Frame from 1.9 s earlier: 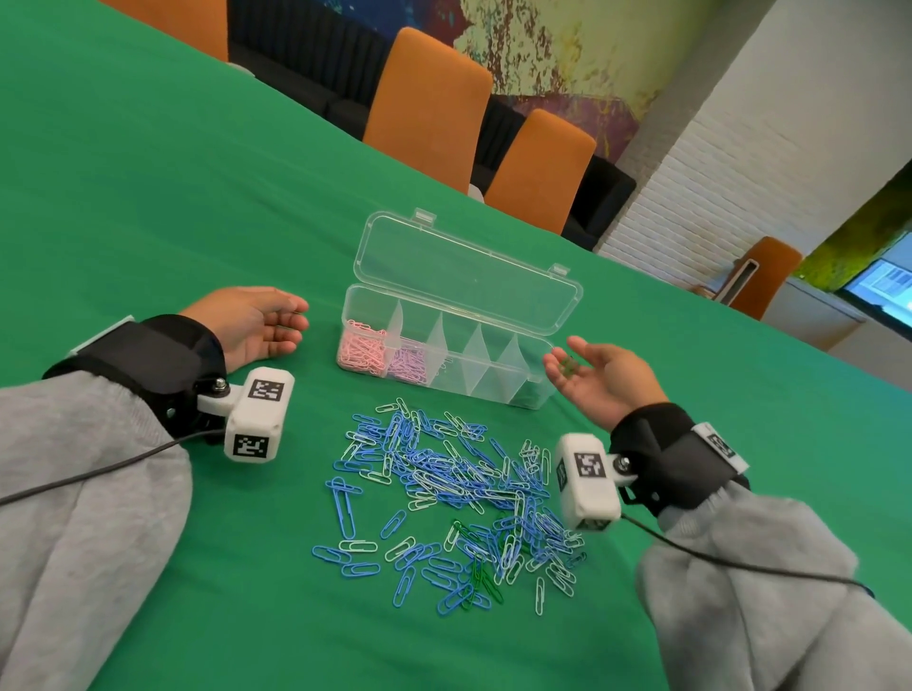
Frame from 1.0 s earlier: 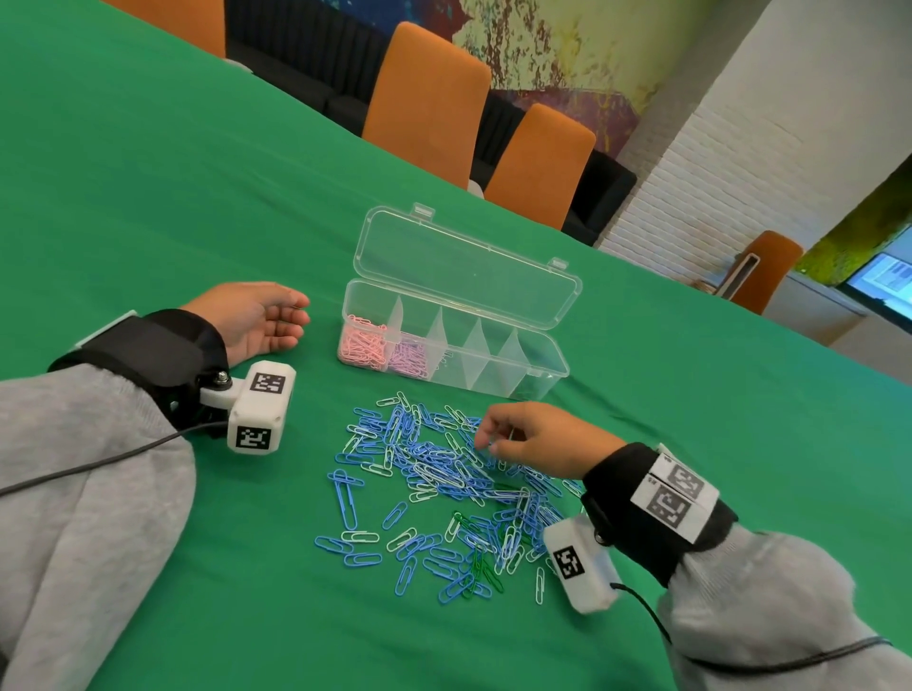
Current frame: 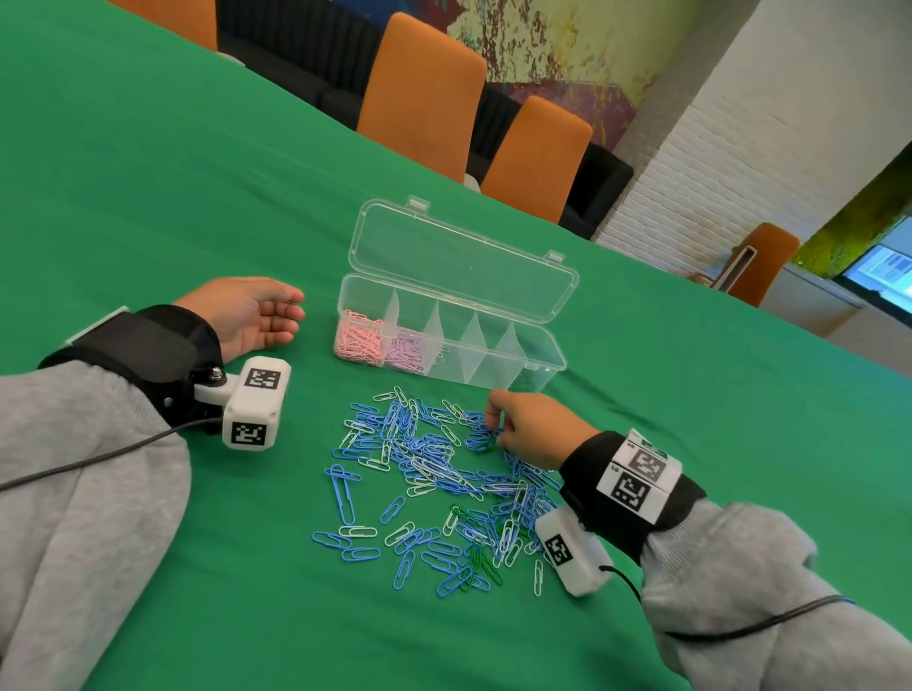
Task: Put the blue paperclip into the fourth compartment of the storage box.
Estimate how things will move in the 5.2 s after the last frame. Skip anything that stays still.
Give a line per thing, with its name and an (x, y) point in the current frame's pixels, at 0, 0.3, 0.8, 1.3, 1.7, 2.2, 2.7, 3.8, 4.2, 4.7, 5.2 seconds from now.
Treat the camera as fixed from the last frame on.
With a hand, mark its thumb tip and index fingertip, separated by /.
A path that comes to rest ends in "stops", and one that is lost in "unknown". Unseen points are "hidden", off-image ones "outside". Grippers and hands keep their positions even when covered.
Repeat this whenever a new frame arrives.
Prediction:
right hand: (504, 434)/(488, 427) (486, 446)/(484, 438) (524, 415)/(518, 398) (532, 424)/(527, 420) (540, 465)/(522, 458) (534, 488)/(545, 481) (511, 489)/(514, 479) (504, 455)/(497, 444) (524, 454)/(527, 458) (510, 442)/(516, 443) (513, 422)/(517, 413)

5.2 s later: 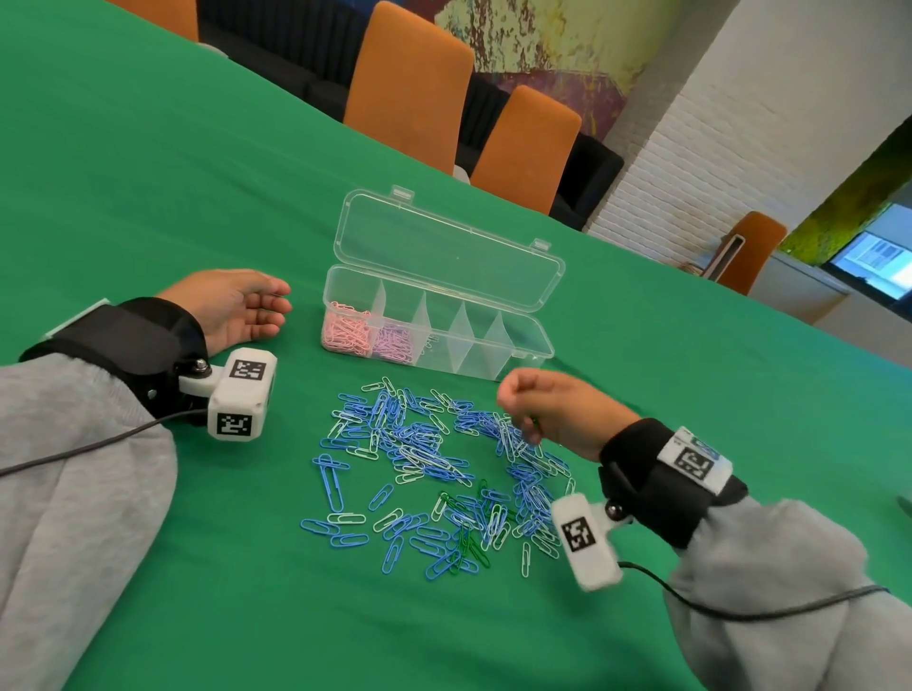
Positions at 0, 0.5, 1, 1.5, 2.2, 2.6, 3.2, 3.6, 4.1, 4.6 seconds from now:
bunch of green paperclips: hidden hidden hidden hidden hidden hidden hidden (475, 464) (507, 412) (524, 494)
right hand: (500, 409)/(504, 400) (484, 509)/(479, 491) (512, 416)/(520, 407) (601, 280)/(577, 279) (505, 477)/(508, 472) (479, 510)/(484, 498) (467, 467)/(487, 462) (470, 474)/(487, 463) (505, 426)/(501, 381) (515, 515)/(512, 496)

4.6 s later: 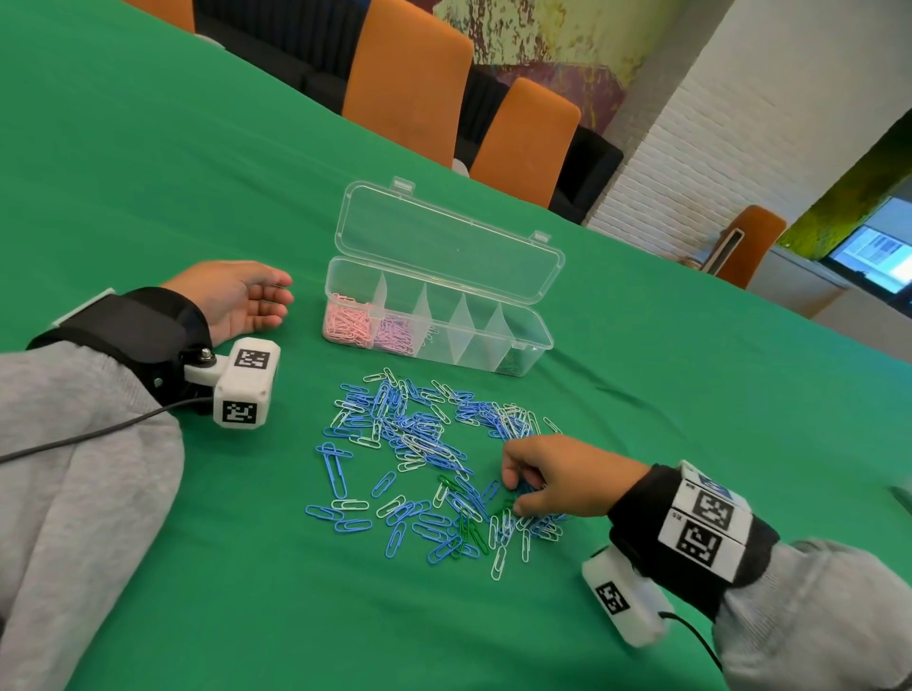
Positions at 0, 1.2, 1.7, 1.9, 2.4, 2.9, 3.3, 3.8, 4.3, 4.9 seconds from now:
bunch of green paperclips: (524, 483) (524, 467) (512, 463) (507, 462) (494, 458) (502, 460) (508, 461) (509, 459) (511, 456) hidden
right hand: (515, 503)/(512, 485) (497, 499)/(508, 488) (444, 480)/(451, 472) (452, 473)/(462, 472) (492, 448)/(468, 429) (451, 530)/(451, 520) (476, 485)/(488, 473) (501, 464)/(487, 449) (480, 487)/(497, 469) (467, 534)/(478, 517)

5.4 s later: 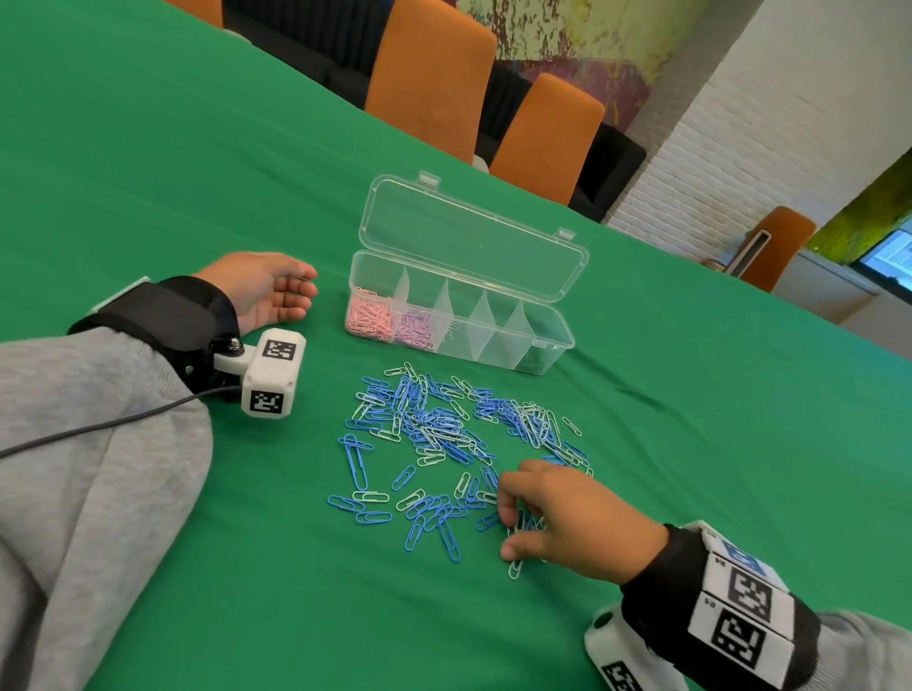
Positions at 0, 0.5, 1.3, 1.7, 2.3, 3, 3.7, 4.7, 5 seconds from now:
bunch of green paperclips: hidden hidden (577, 349) (538, 344) stops
right hand: (492, 554)/(504, 518) (506, 567)/(511, 532) (576, 338)/(565, 318) (617, 285)/(582, 285) (556, 441)/(539, 435) (581, 504)/(576, 492) (561, 490)/(559, 492) (604, 339)/(602, 339) (605, 366)/(597, 371)

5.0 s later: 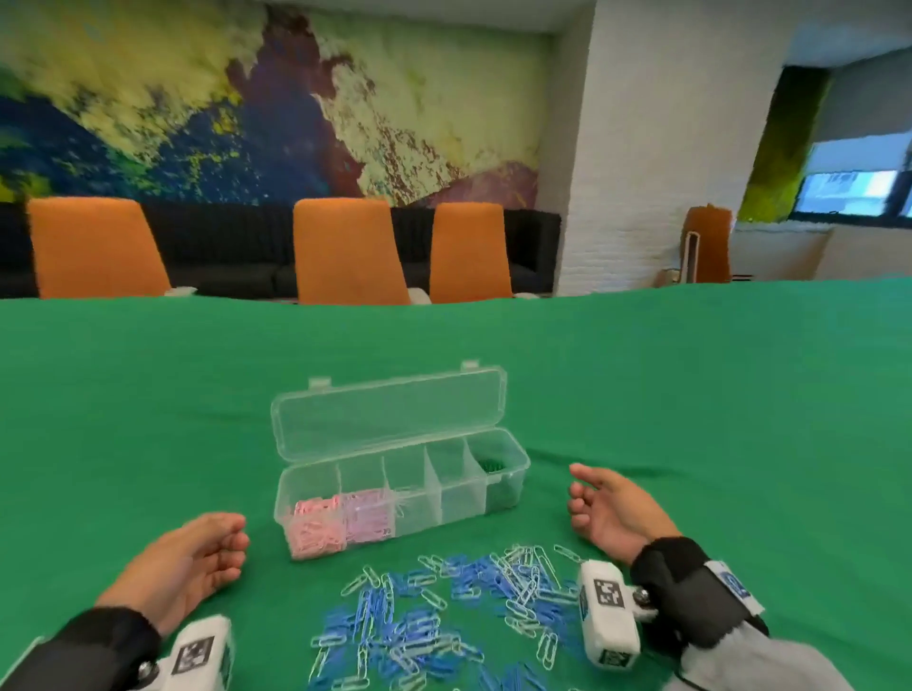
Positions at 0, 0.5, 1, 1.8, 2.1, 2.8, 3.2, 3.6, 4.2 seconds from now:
bunch of blue paperclips: (472, 573) (472, 573) (472, 573) (471, 555) (463, 548) (436, 504) (458, 488) stops
left hand: (231, 522)/(246, 525) (296, 502)/(294, 519) (457, 575)/(471, 550) (485, 567)/(488, 552) (475, 553)/(484, 541) (446, 449)/(478, 482) (399, 362)/(421, 420) (472, 499)/(468, 502) (494, 597)/(504, 565)

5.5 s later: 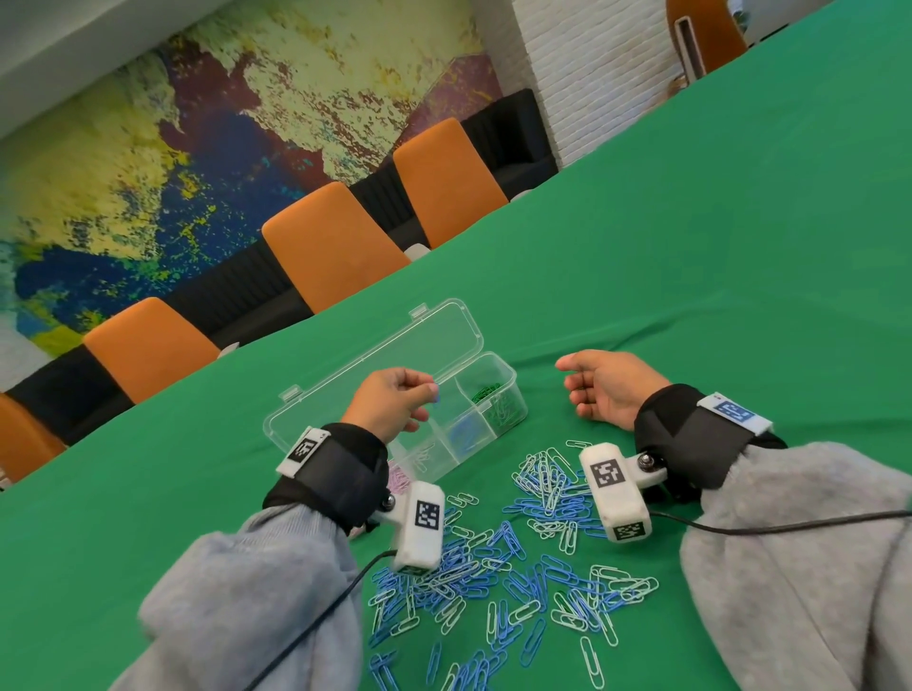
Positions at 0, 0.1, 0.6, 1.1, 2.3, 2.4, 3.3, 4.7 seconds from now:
blue paperclip: (433, 392) (442, 413) (463, 434) hidden hidden hidden hidden hidden
small cluster of blue paperclips: (529, 507) (529, 507) (529, 507) (529, 507) (510, 496) (496, 459) (449, 393) (460, 444)
left hand: (432, 386)/(433, 384) (424, 382)/(427, 379) (272, 476)/(290, 464) (269, 524)/(280, 516) (286, 523)/(295, 520) stops
right hand: (561, 366)/(558, 368) (561, 367)/(557, 368) (563, 366)/(557, 370) (491, 499)/(488, 486) (509, 509)/(490, 503) (487, 463)/(468, 453) (448, 386)/(440, 376) (513, 485)/(518, 475)

